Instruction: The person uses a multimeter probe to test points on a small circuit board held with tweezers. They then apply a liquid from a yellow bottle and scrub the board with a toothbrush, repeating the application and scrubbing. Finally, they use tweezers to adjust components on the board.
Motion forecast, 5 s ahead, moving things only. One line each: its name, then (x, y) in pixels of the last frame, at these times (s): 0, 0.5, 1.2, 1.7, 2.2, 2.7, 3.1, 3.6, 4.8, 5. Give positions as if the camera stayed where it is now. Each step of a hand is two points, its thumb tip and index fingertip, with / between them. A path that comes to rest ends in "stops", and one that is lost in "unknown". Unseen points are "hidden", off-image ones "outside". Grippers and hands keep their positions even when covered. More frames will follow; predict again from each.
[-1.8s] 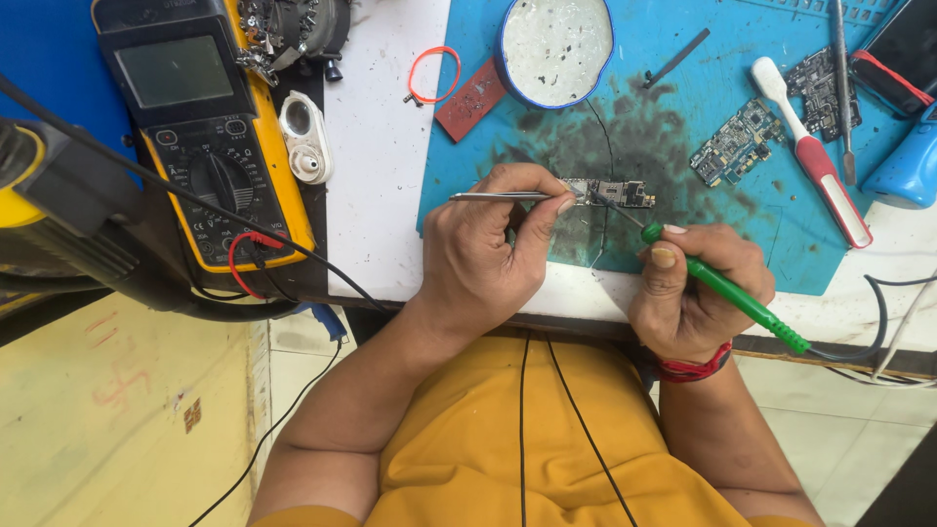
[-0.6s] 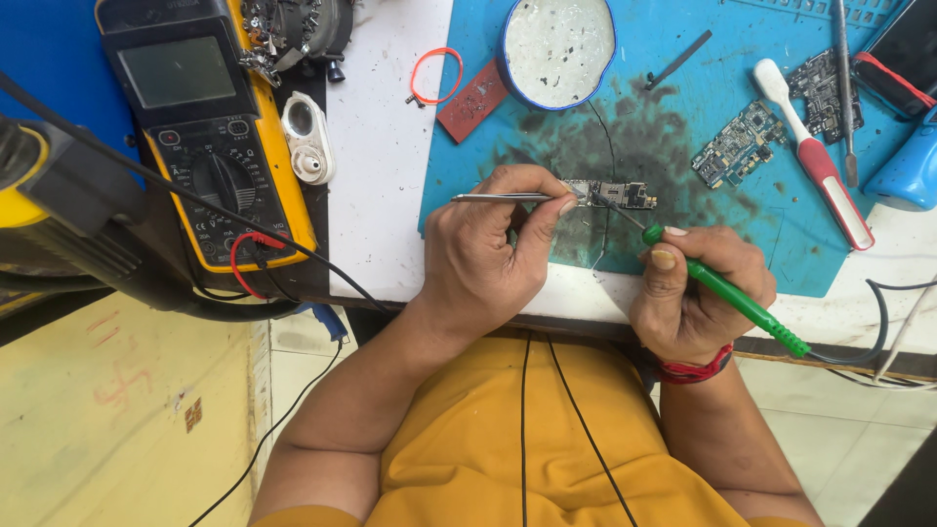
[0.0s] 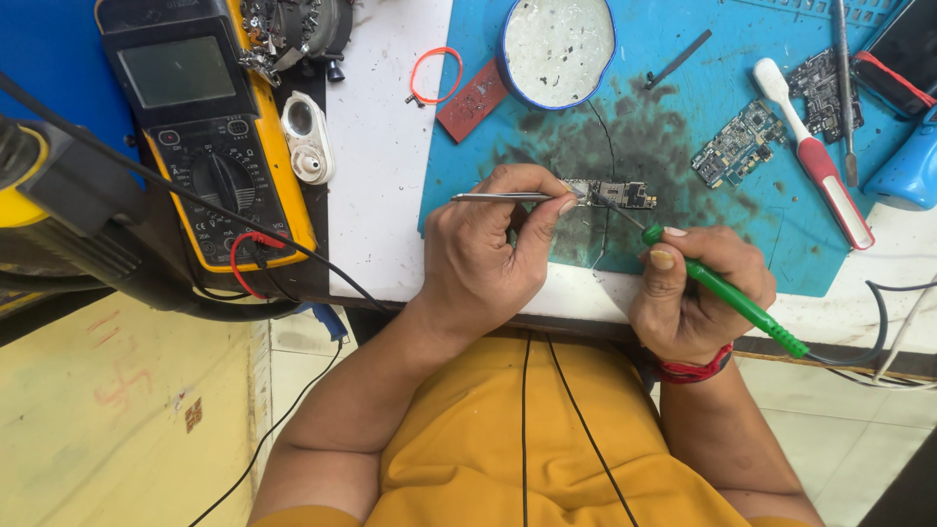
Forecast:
metal tweezers: (514, 198) (512, 195) (511, 197) (511, 198) (511, 198) (512, 197) (511, 197) (512, 197) (497, 205) (496, 200)
green soldering iron: (704, 277) (702, 274) (703, 275) (704, 276) (703, 276) (704, 276) (705, 275) (704, 276) (651, 246) (654, 260)
right hand: (658, 244)/(680, 237) (656, 242)/(678, 237) (658, 243)/(680, 237) (659, 245)/(681, 239) (659, 245)/(680, 239) (660, 244)/(681, 238) (660, 244)/(683, 237) (660, 244)/(682, 239) (579, 239)/(647, 202) (586, 244)/(639, 217)

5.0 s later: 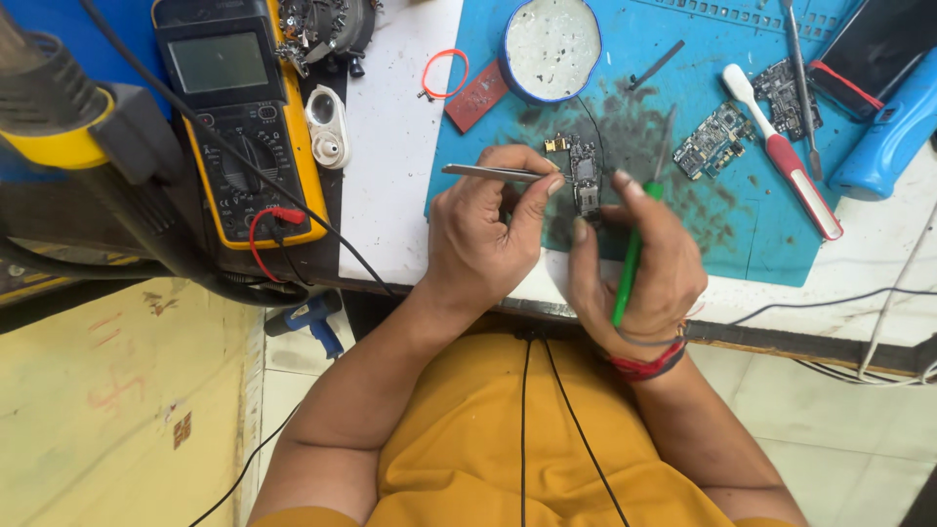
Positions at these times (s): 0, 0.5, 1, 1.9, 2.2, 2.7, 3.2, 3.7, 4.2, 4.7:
green soldering iron: (641, 227) (702, 237) (689, 244) stops
right hand: (581, 219)/(628, 182) (684, 224)/(708, 209) (664, 230)/(674, 222) stops

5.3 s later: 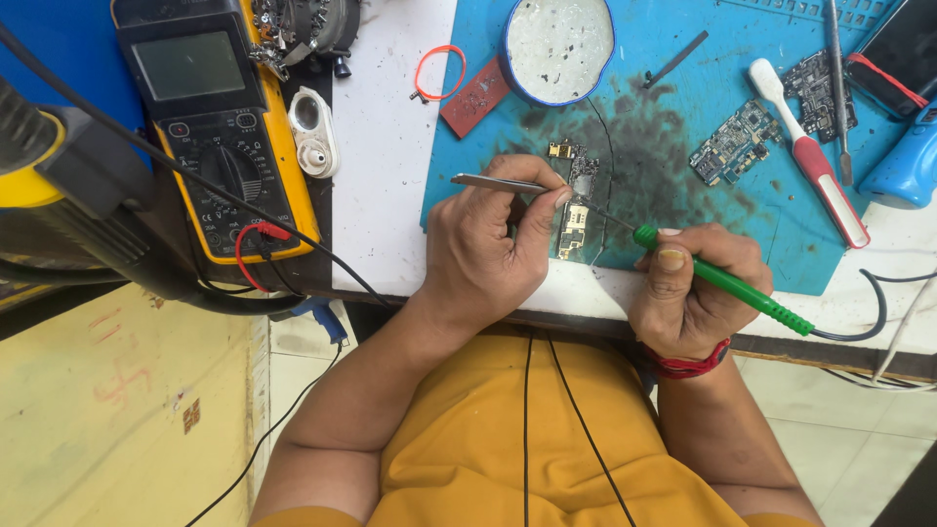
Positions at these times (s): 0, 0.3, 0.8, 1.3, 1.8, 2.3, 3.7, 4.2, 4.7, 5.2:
metal tweezers: (512, 184) (513, 185) (510, 186) (470, 187) (493, 190) (504, 187) stops
green soldering iron: (697, 268) (697, 268) (720, 282) (634, 231) (680, 256) (684, 278) stops
left hand: (564, 187)/(545, 184) (563, 188)/(547, 184) (562, 190)/(543, 185) (539, 188)/(530, 178) (550, 191)/(538, 186) stops
right hand: (668, 251)/(682, 238) (668, 249)/(681, 239) (685, 255)/(699, 233) (563, 250)/(609, 208) (654, 229)/(672, 203) (658, 249)/(660, 240) stops

